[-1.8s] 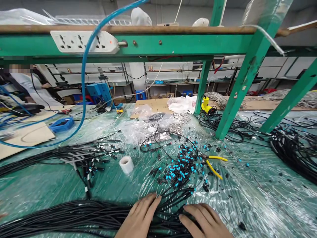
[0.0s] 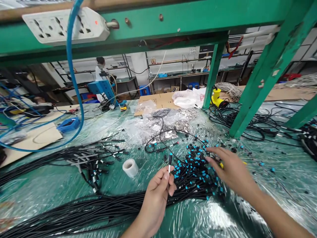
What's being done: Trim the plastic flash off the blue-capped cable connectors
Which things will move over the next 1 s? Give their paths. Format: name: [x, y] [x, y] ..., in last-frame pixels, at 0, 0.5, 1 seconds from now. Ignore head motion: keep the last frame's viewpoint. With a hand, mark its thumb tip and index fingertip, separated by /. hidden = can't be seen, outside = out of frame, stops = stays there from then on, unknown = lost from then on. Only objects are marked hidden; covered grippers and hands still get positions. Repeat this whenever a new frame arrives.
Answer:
single black cable with white label: [169, 169] [188, 182] [188, 183]
left hand: [169, 171]/[173, 169] [189, 187]/[193, 186] [190, 188]/[193, 187]
right hand: [210, 159]/[207, 151] [195, 175]/[188, 164] [196, 175]/[188, 165]

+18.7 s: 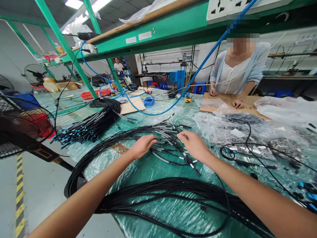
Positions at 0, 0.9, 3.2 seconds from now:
single black cable with white label: [182, 139] [166, 143] hidden
left hand: [157, 140]/[159, 142] [146, 141]/[140, 141] [273, 222]/[258, 190]
right hand: [179, 135]/[178, 139] [168, 144]/[167, 144] outside

